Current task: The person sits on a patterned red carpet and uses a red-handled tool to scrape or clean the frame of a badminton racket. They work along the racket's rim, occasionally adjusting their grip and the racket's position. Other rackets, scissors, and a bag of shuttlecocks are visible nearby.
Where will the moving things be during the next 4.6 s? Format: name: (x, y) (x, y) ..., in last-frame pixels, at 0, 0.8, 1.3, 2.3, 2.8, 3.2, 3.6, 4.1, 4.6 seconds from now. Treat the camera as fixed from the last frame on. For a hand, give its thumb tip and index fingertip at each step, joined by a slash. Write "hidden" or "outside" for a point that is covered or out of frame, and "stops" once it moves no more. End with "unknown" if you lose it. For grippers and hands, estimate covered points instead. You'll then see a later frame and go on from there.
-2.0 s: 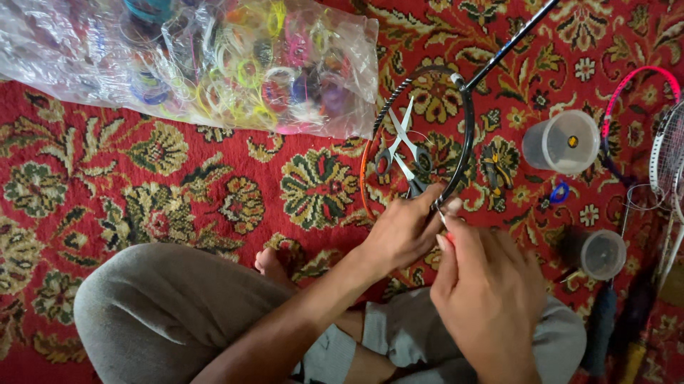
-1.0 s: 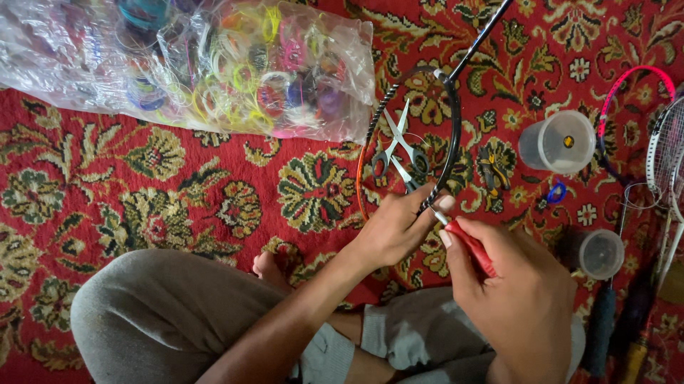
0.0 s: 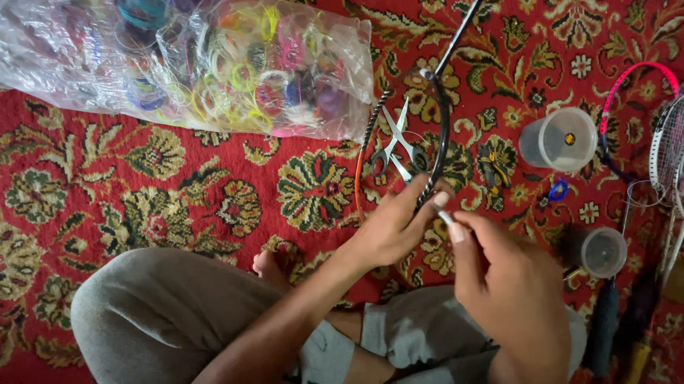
red-handled awl tool: (462, 231) (449, 240) (449, 239) (472, 236) (452, 238) (448, 239) (457, 235) (447, 235) (436, 238)
left hand: (439, 199)/(447, 195) (442, 200)/(444, 206) (443, 201)/(443, 207) (442, 201)/(442, 200) (438, 208)/(443, 209) (441, 214)/(448, 208) (439, 204)/(432, 212) (434, 204)/(426, 222) (434, 216)/(440, 215)
right hand: (458, 234)/(457, 217) (438, 241)/(448, 221) (441, 243)/(450, 224) (456, 239)/(475, 223) (439, 241)/(454, 220) (436, 242)/(455, 236) (451, 239)/(456, 210) (436, 246)/(451, 225) (437, 241)/(434, 225)

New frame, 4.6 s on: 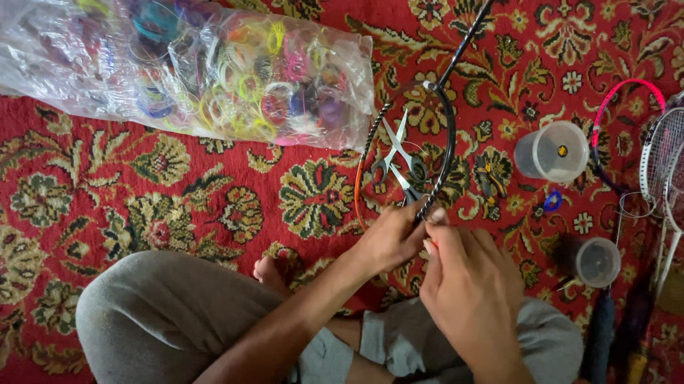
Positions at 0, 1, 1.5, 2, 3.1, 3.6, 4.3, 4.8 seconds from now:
black and orange unstrung badminton racket: (438, 87) (429, 96) (430, 98) (427, 93) (429, 96) (414, 84) stops
red-handled awl tool: (435, 243) (458, 247) (446, 247) (454, 242) (431, 249) (450, 245) (443, 245) (431, 244)
left hand: (433, 222)/(438, 222) (435, 223)/(436, 227) (435, 228)/(441, 224) (429, 222)/(428, 225) (429, 231)/(423, 244) (423, 212)/(404, 231) (423, 217)/(408, 234) (418, 218)/(413, 232)
right hand: (436, 246)/(433, 230) (448, 250)/(453, 232) (437, 252)/(453, 243) (454, 246)/(450, 233) (427, 250)/(430, 237) (440, 249)/(446, 232) (430, 244)/(437, 227) (418, 244)/(434, 241)

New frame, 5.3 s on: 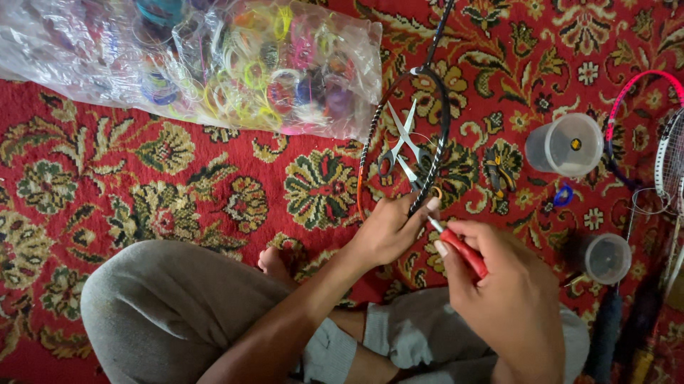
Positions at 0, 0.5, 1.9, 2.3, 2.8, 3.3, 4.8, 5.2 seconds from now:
black and orange unstrung badminton racket: (425, 69) (427, 71) (426, 67) (425, 69) (425, 66) (426, 65) (417, 56) (417, 56)
red-handled awl tool: (457, 244) (443, 241) (443, 239) (435, 241) (443, 238) (432, 240) (444, 233) (441, 232)
left hand: (435, 205)/(429, 224) (431, 209)/(423, 227) (433, 208)/(414, 229) (433, 217)/(428, 224) (432, 207)/(425, 223) (426, 210)/(420, 224) (425, 198)/(425, 211) (426, 199)/(424, 213)
right hand: (448, 250)/(453, 229) (433, 246)/(442, 224) (433, 241)/(443, 225) (425, 240)/(435, 229) (438, 245)/(449, 220) (422, 242)/(430, 230) (432, 235)/(440, 221) (430, 239)/(438, 220)

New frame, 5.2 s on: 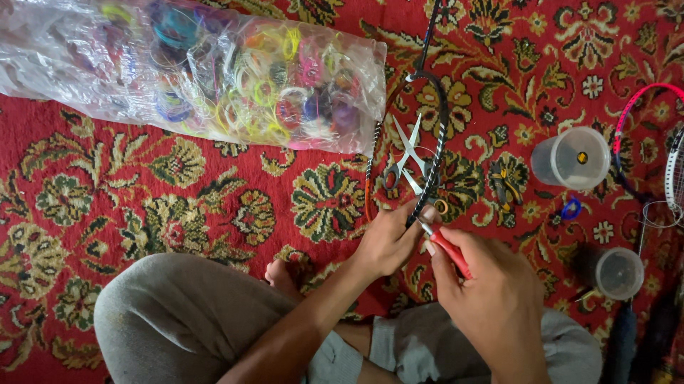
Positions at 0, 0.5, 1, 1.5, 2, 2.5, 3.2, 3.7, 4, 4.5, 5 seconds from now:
black and orange unstrung badminton racket: (419, 73) (425, 76) (416, 76) (417, 74) (413, 74) (415, 73) (414, 74) (405, 102) (406, 148) (409, 191) (415, 179)
red-handled awl tool: (445, 244) (435, 252) (436, 245) (444, 249) (440, 249) (436, 248) (423, 239) (425, 261) (436, 310) (441, 341) (467, 357)
left hand: (430, 211)/(428, 225) (420, 228)/(429, 225) (423, 220)/(423, 230) (430, 214)/(421, 231) (432, 210)/(417, 233) (430, 217)/(424, 235) (434, 223)/(435, 229) (421, 255)/(434, 235) (413, 299)/(417, 284) (401, 325)/(407, 299) (404, 328)/(406, 287)
right hand: (434, 251)/(442, 232) (426, 250)/(433, 242) (431, 247)/(440, 244) (437, 255)/(444, 235) (427, 255)/(438, 233) (425, 253)/(434, 235) (422, 248)/(424, 236) (431, 273)/(424, 258) (434, 319)/(424, 302) (429, 348)/(429, 323) (450, 359)/(454, 335)

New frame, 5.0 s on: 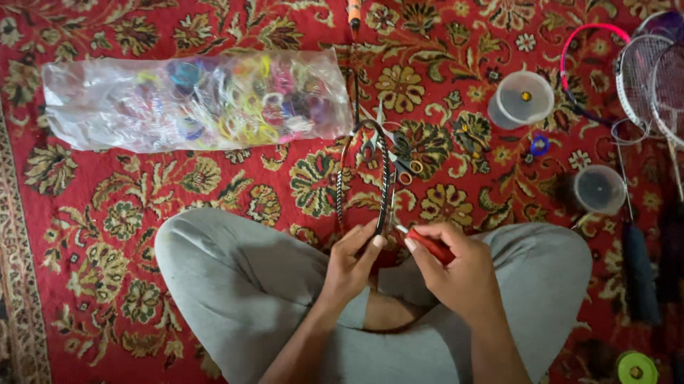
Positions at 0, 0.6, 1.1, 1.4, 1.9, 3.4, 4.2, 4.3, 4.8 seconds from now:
red-handled awl tool: (425, 243) (417, 246) (411, 241) (413, 240) (411, 247) (414, 249) (402, 249) (403, 249) (412, 251)
left hand: (380, 243)/(380, 216) (383, 241)/(387, 219) (385, 244)/(382, 224) (385, 245)/(382, 224) (378, 240)/(374, 221) (381, 241)/(384, 223) (387, 245)/(393, 225) (387, 245)/(393, 226) (378, 238)/(386, 223)
right hand: (410, 245)/(414, 233) (405, 246)/(410, 233) (403, 243)/(409, 237) (400, 241)/(404, 242) (395, 243)/(395, 232) (398, 249)/(402, 237) (396, 250)/(398, 243) (400, 252)/(398, 240) (400, 254)/(405, 240)

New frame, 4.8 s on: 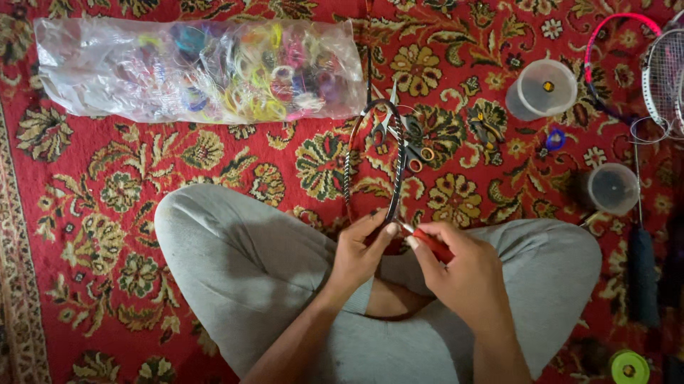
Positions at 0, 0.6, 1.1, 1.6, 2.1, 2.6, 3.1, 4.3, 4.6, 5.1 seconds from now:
black and orange unstrung badminton racket: (370, 105) (371, 105) (370, 104) (361, 101) (362, 101) (363, 100) (358, 100) stops
red-handled awl tool: (427, 241) (421, 239) (409, 236) (420, 239) (416, 239) (412, 236) (408, 232) (408, 240) (411, 236) (423, 243)
left hand: (393, 226)/(400, 211) (394, 227)/(396, 206) (394, 230)/(399, 205) (390, 223)/(397, 210) (390, 224)/(395, 208) (390, 225)/(395, 206) (394, 226)/(403, 210) (390, 230)/(398, 209) (394, 236)/(396, 211) (394, 229)/(400, 229)
right hand: (415, 244)/(421, 229) (408, 242)/(414, 229) (406, 242)/(406, 223) (411, 244)/(418, 232) (404, 240)/(412, 228) (404, 238)/(408, 233) (407, 237)/(406, 229) (403, 244)/(406, 234) (397, 237)/(412, 237) (414, 247)/(418, 232)

